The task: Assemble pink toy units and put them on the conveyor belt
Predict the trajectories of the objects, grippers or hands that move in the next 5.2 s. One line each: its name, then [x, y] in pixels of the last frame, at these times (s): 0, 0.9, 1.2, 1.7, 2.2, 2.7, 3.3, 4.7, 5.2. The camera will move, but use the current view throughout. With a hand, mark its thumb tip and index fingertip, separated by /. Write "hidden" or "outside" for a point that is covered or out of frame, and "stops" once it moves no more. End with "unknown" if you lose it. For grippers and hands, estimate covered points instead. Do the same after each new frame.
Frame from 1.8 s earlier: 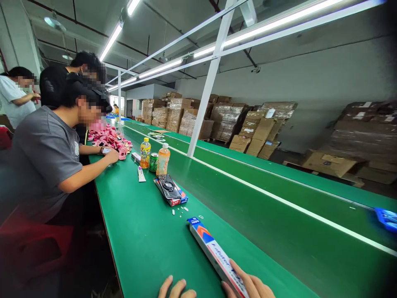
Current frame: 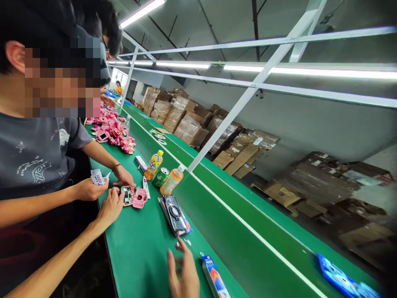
pink toy camera: [133, 197] outside outside outside outside outside outside outside outside
left hand: [122, 194]/[123, 196] outside outside outside outside outside outside outside outside
right hand: [172, 245]/[177, 238] outside outside outside outside unknown

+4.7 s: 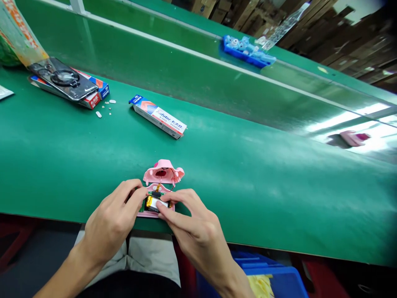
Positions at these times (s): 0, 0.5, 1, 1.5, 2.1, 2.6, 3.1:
pink toy camera: [161, 189] [158, 184] [159, 185] [151, 185] [96, 195] [124, 174] [128, 176]
left hand: [140, 195]/[149, 192] [146, 212]/[152, 197] [144, 214]/[152, 201] [137, 231]/[135, 202] unknown
right hand: [169, 210]/[151, 207] [169, 212]/[151, 203] [186, 150]/[184, 164] [137, 177]/[149, 173] unknown

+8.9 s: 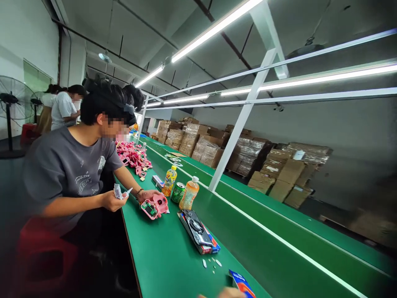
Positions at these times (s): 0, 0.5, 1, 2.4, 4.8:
pink toy camera: [154, 206] [154, 206] [162, 212] outside outside

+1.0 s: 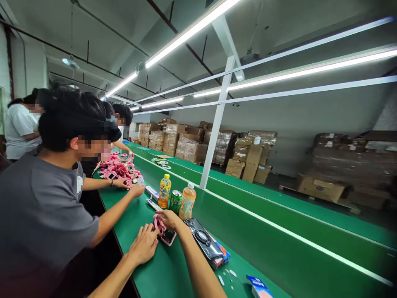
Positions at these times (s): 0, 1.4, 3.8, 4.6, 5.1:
pink toy camera: [165, 230] outside outside outside outside
left hand: [155, 239]/[160, 232] outside outside outside outside

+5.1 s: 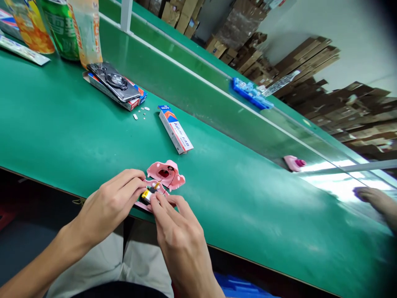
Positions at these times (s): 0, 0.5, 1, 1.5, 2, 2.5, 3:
pink toy camera: [159, 185] [158, 185] [159, 189] [146, 191] [169, 223] [181, 179] [163, 182]
left hand: [142, 189]/[147, 187] [141, 207]/[149, 190] [141, 205]/[151, 193] [114, 196]/[130, 161] unknown
right hand: [157, 208]/[150, 196] [150, 213]/[150, 206] [147, 139]/[168, 155] [150, 170]/[155, 163] unknown

